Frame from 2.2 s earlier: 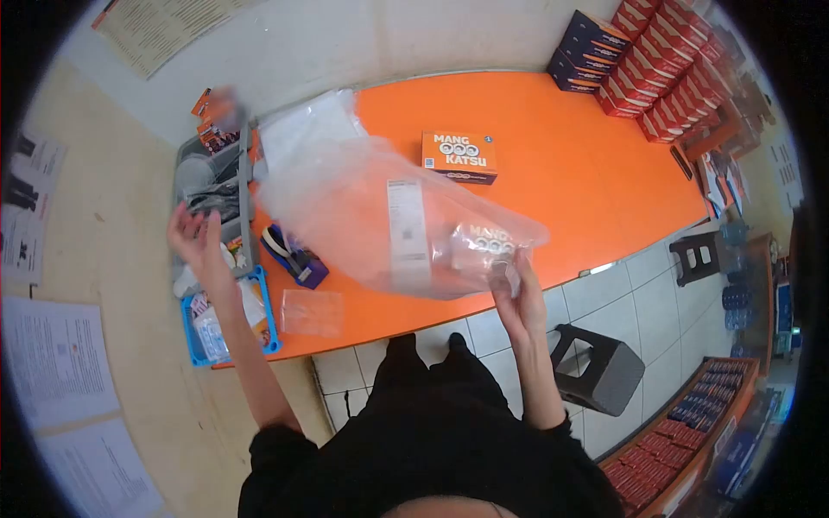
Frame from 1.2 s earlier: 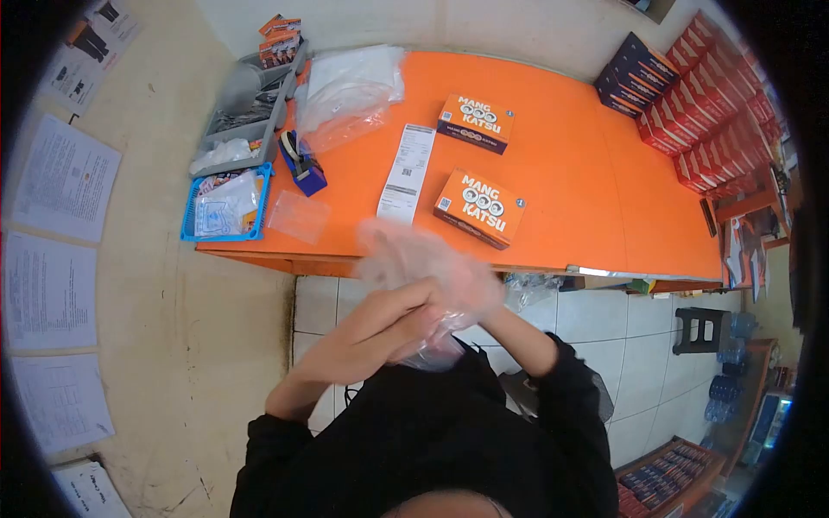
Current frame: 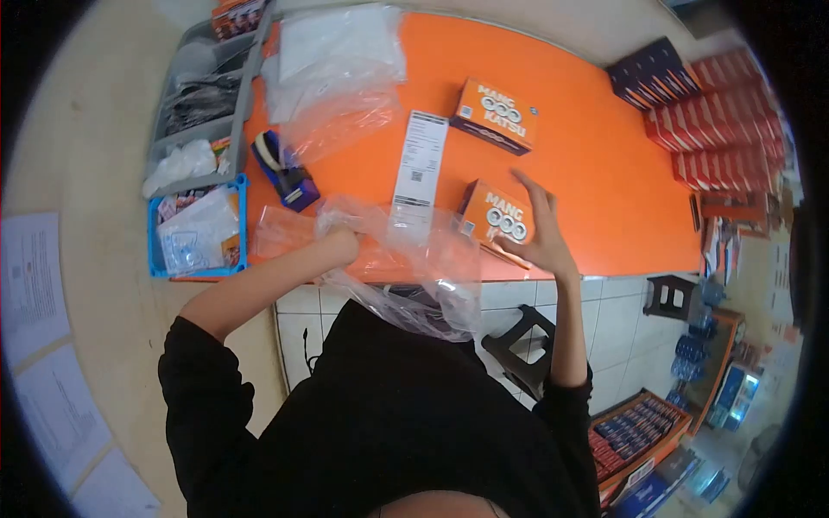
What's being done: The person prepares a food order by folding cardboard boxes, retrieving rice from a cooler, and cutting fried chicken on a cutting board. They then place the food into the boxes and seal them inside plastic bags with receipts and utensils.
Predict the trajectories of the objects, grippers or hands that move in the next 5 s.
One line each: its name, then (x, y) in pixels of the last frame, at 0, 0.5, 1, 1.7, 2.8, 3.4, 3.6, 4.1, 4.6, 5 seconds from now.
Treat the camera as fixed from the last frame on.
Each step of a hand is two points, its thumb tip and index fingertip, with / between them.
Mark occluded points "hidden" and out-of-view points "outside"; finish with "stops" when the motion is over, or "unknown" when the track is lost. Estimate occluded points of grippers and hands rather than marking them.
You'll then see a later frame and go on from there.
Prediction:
clear plastic bag: (408, 269) (395, 269) (383, 231) (381, 248) (400, 220) (383, 228) (383, 221) (375, 238) (404, 250) (404, 250)
orange Mang Katsu box: (500, 223) (501, 228) (378, 250) (368, 238) hidden hidden hidden hidden hidden hidden
orange Mang Katsu box: (495, 115) (495, 115) (495, 115) (495, 115) (330, 250) (385, 237) (362, 224) (368, 239) stops
left hand: (361, 240)/(364, 227) (341, 248)/(347, 229) (333, 249)/(352, 226) (340, 251)/(343, 239) (291, 254)/(293, 257) (278, 258)/(283, 261) (304, 262)/(297, 264) (293, 284)/(270, 275) (208, 298)/(200, 283) (155, 280)/(150, 268)
right hand: (500, 240)/(513, 177) (500, 245)/(525, 144) (389, 275)/(362, 199) (373, 266)/(353, 226) (355, 276)/(327, 193) (406, 259)/(353, 215) (374, 247)/(335, 200) (413, 248)/(378, 198) (180, 206)/(202, 178) (198, 158)/(208, 149)

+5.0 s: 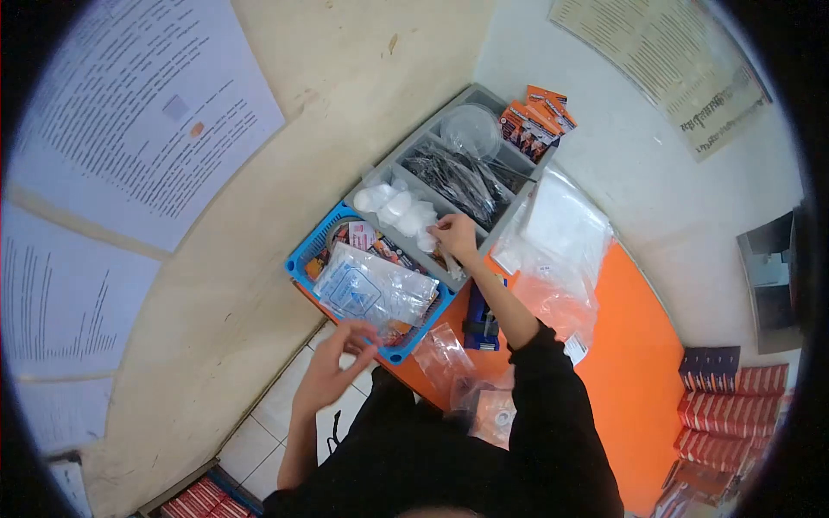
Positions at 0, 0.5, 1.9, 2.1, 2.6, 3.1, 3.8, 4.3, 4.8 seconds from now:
clear plastic bag: (484, 407) (484, 407) (497, 415) (491, 395) (486, 402) (496, 402) (521, 401) (492, 401) (484, 390)
white paper receipt: (574, 348) (574, 348) (574, 348) (574, 348) (574, 348) (559, 367) (569, 484) (541, 454) (509, 429)
plastic bag of white sauce cups: (396, 210) (435, 204) (408, 210) stops
left hand: (374, 349)/(372, 328) (412, 224)/(412, 211) (484, 430)/(493, 430) (488, 449)/(497, 450) (501, 464)/(493, 447) (513, 481)/(522, 459) (560, 445)/(564, 429) (511, 464)/(504, 433) (487, 470)/(486, 422)
right hand: (427, 227)/(437, 227) (516, 198)/(516, 206) (502, 434)/(506, 425) (443, 409)/(437, 397) (592, 367)/(602, 369) (572, 356)/(580, 362) (554, 492)/(568, 490) (540, 460)/(541, 449) (509, 431)/(515, 410)

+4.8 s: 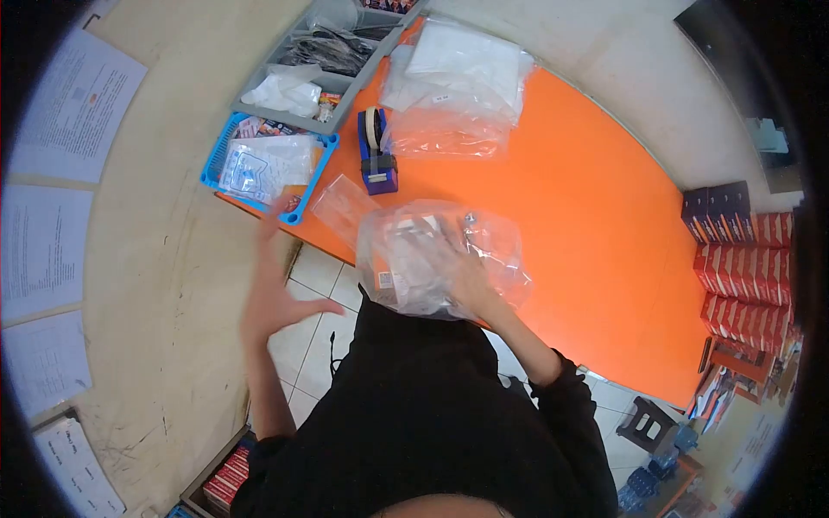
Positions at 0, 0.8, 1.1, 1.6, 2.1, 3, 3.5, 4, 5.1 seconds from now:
clear plastic bag: (438, 256) (434, 271) (423, 297) (452, 333) (482, 240) (485, 201) (490, 223) (511, 237) (592, 292)
orange Mang Katsu box: (425, 254) (426, 242) (440, 262) (468, 310) (493, 271) (485, 202) (494, 224) (512, 247) (600, 290)
white paper receipt: (414, 259) (414, 231) (423, 253) (450, 292) (479, 277) (500, 233) (511, 208) (524, 256) (600, 290)
left hand: (341, 288)/(281, 195) (415, 264)/(421, 250) (408, 312)/(411, 272) (475, 341)/(486, 328) (455, 239)/(462, 226) (464, 216)/(472, 203) (487, 229)/(495, 207) (525, 226)/(530, 221) (583, 287)/(590, 273)
right hand: (426, 268)/(415, 233) (448, 268)/(435, 217) (430, 297)/(418, 286) (425, 235)/(421, 253) (528, 248)/(505, 237) (314, 113)/(324, 105) (312, 82)/(315, 79) (562, 259)/(565, 246) (568, 301)/(577, 300)

